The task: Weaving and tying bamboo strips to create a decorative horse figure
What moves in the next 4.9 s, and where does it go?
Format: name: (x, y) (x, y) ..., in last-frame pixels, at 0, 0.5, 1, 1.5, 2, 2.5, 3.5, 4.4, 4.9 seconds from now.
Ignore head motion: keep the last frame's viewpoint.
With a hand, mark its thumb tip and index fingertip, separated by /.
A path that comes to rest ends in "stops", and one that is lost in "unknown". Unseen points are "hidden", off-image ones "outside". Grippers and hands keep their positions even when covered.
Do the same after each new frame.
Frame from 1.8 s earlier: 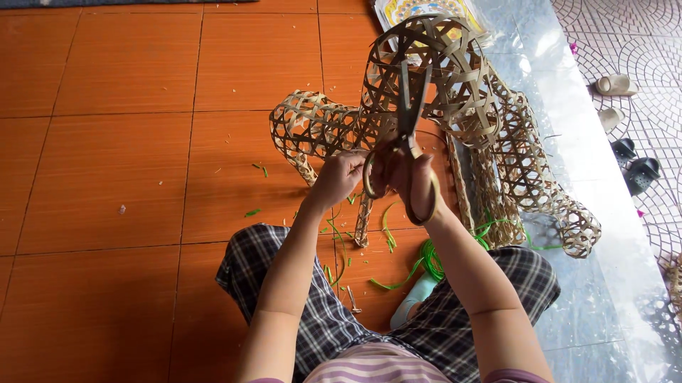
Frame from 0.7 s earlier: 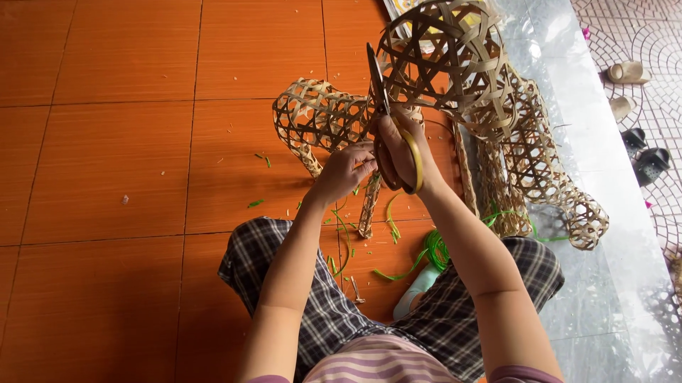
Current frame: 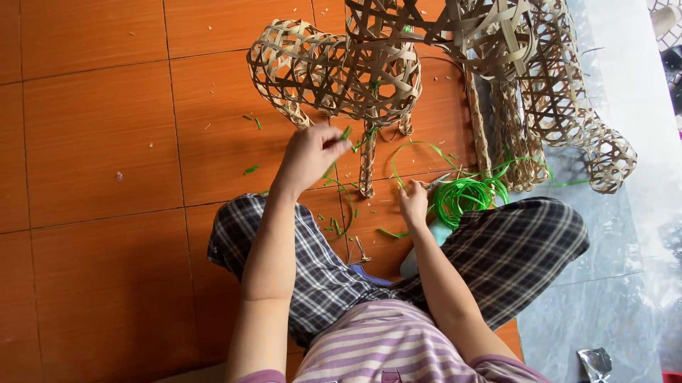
yellow-handled scissors: (421, 188) (411, 200) stops
woven bamboo horse figure: (373, 59) (373, 59) (373, 52) (380, 62) (372, 58) (369, 59) (370, 72) (370, 69) (376, 69)
green plastic tying strip: (347, 134) (373, 157) (378, 122) (382, 111) (380, 126) (376, 132) (388, 135) (387, 142) (372, 172)
left hand: (348, 143)/(345, 151) (368, 152)/(366, 141) (369, 103)/(379, 92) (377, 116)/(385, 110) (365, 113)/(367, 110) (351, 116)/(354, 120) (387, 136)/(389, 131) (377, 134)/(384, 138) (373, 132)/(379, 135)
right hand: (401, 189)/(406, 181) (377, 164)/(380, 164) (393, 128)/(391, 127) (385, 123)/(385, 121) (390, 123)/(380, 115) (387, 118)/(378, 111) (396, 154)/(399, 160) (388, 136)/(383, 128) (389, 135)/(390, 137)

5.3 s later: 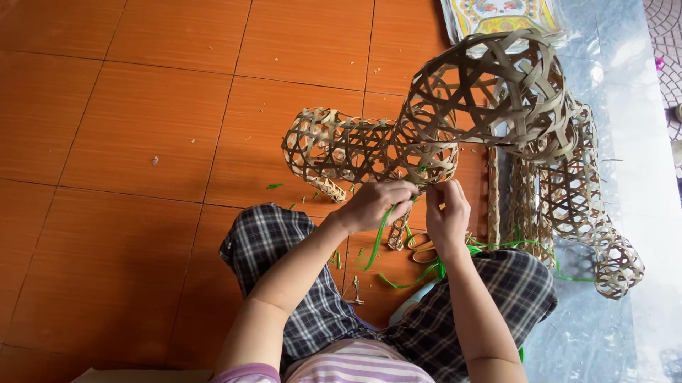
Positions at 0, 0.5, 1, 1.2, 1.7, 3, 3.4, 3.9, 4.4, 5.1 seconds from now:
yellow-handled scissors: (425, 247) (425, 247) (425, 247) (425, 247) (425, 247) (425, 247) (425, 247) (425, 247) (436, 234) (430, 240)
green plastic tying strip: (382, 229) (384, 217) (416, 208) (427, 214) (471, 217) (475, 290) (486, 274) (406, 312) (411, 202) (412, 185)
left hand: (404, 199)/(403, 206) (405, 194)/(418, 184) (411, 189)/(416, 189) (411, 190)/(416, 192) (413, 193)/(417, 191) (406, 194)/(409, 190) (397, 195)/(402, 197) (406, 192)/(404, 194) (407, 194)/(413, 191) (409, 189)/(409, 189)
right hand: (434, 188)/(436, 195) (414, 197)/(417, 195) (415, 199)/(417, 201) (413, 202)/(415, 208) (424, 194)/(423, 188) (410, 192)/(408, 191) (435, 189)/(432, 187) (358, 247)/(355, 250) (424, 236)/(424, 236) (418, 241)/(445, 244)

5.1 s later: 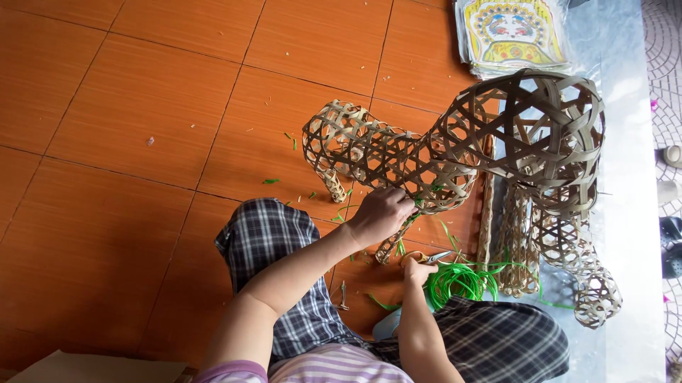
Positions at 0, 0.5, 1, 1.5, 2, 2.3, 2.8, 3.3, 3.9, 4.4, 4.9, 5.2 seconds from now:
yellow-handled scissors: (426, 260) (415, 254) (426, 277) (423, 240) (378, 281) (376, 289) (354, 275) stops
woven bamboo horse figure: (437, 151) (430, 154) (440, 169) (438, 166) (441, 165) (440, 165) (440, 163) (450, 170) (505, 145) (446, 155) (430, 177) (433, 175)
green plastic tying strip: (416, 204) (415, 201) (411, 207) (407, 205) (335, 246) stops
left hand: (412, 208)/(412, 208) (408, 211)/(403, 212) (402, 213)/(399, 221) (397, 213)/(394, 222) (400, 217)/(395, 226) (401, 225)/(398, 229) (403, 225)/(400, 227) (409, 234)/(407, 235) (396, 261)/(398, 263) (363, 190)/(356, 179) (377, 185)/(372, 167) (375, 185)/(375, 169)
right hand: (411, 256)/(437, 263) (418, 235)/(420, 245) (416, 282)/(408, 269) (413, 246)/(403, 246) (368, 287)/(376, 280) (377, 299)/(376, 286) (414, 261)/(417, 249) (445, 198)/(468, 168) (457, 183)/(477, 178) (421, 203)/(435, 201) (417, 210)/(428, 206) (413, 211)/(421, 206)

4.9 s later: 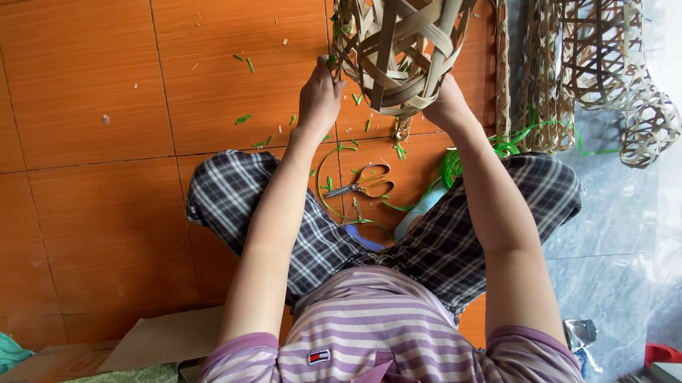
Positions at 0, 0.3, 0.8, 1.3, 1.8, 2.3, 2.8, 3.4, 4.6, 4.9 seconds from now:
woven bamboo horse figure: (396, 48) (400, 44) outside outside outside outside outside outside outside outside
green plastic tying strip: (322, 170) (322, 170) (322, 170) (322, 170) (322, 170) (379, 208) (334, 231) (340, 219) (401, 80) (419, 63)
left hand: (345, 81)/(331, 59) (343, 81)/(336, 60) (328, 62)/(316, 51) (310, 97)/(300, 76) (309, 115)/(303, 98) (338, 119)/(334, 104) (391, 126)/(392, 130) (396, 130)/(394, 131) (348, 75)/(352, 62) (347, 62)/(344, 41)
right hand: (403, 95)/(416, 86) (398, 99)/(407, 88) (377, 97)/(389, 79) (364, 125)/(386, 116) (348, 169)/(354, 170) (382, 148)/(389, 153) (414, 143)/(409, 151) (397, 136)/(392, 136) (420, 70)/(424, 66) (431, 60)/(437, 61)

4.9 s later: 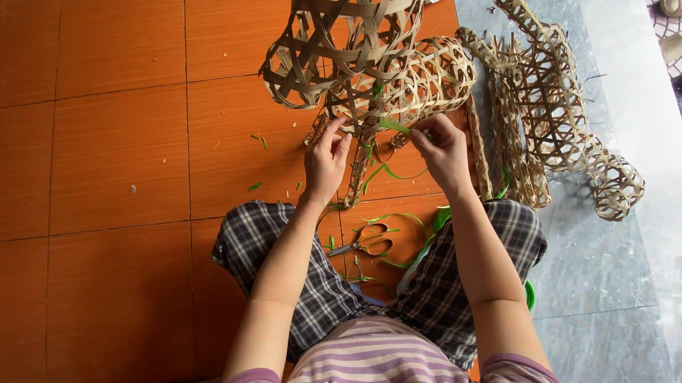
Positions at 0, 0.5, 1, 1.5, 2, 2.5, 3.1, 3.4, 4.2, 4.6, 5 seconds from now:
woven bamboo horse figure: (378, 77) (380, 77) (377, 79) (375, 93) (366, 90) (379, 88) (380, 86) (387, 85) (391, 92) stops
green plastic tying strip: (394, 127) (400, 122) (385, 116) (366, 158) (332, 225) (295, 243) (294, 254) (300, 251) (331, 256) (326, 186) (330, 182)
left hand: (347, 134)/(344, 120) (357, 121)/(356, 109) (355, 116)/(359, 109) (354, 131)/(362, 126) (348, 127)/(361, 134) (352, 128)/(345, 123) (356, 132)/(362, 126) (362, 131)/(367, 124) (370, 132)/(370, 129) (361, 143)/(362, 154) (378, 140)/(379, 147)
right hand: (411, 131)/(415, 132) (410, 128)/(412, 132) (406, 135)/(409, 138) (380, 139)/(373, 144) (369, 133)/(365, 146) (371, 131)/(369, 148) (377, 131)/(374, 152) (384, 129)/(382, 149) (380, 139)/(379, 167) (380, 142)/(382, 164) (391, 147)/(393, 151)

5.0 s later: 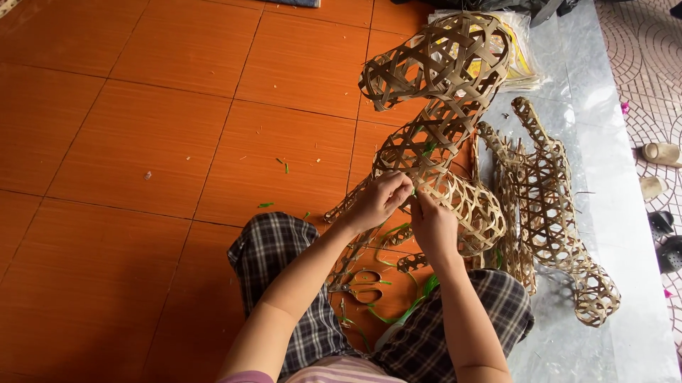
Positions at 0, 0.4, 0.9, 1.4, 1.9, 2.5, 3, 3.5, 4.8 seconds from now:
green plastic tying strip: (413, 193) (424, 189) (417, 201) (417, 215) (414, 223) (414, 227) (387, 219) (373, 224) (471, 237)
left hand: (410, 188)/(408, 195) (422, 194)/(424, 192) (417, 200)/(419, 197) (410, 201)/(413, 198) (409, 197)/(413, 201) (406, 195)/(412, 202) (391, 188)/(392, 196) (415, 205)/(412, 212) (408, 201)/(412, 200)
right hand: (414, 199)/(414, 203) (419, 201)/(421, 208) (426, 196)/(417, 188) (416, 202)/(415, 203) (416, 203)/(415, 191) (417, 202)/(412, 194) (428, 197)/(425, 200) (424, 200)/(421, 201) (452, 208)/(415, 197)

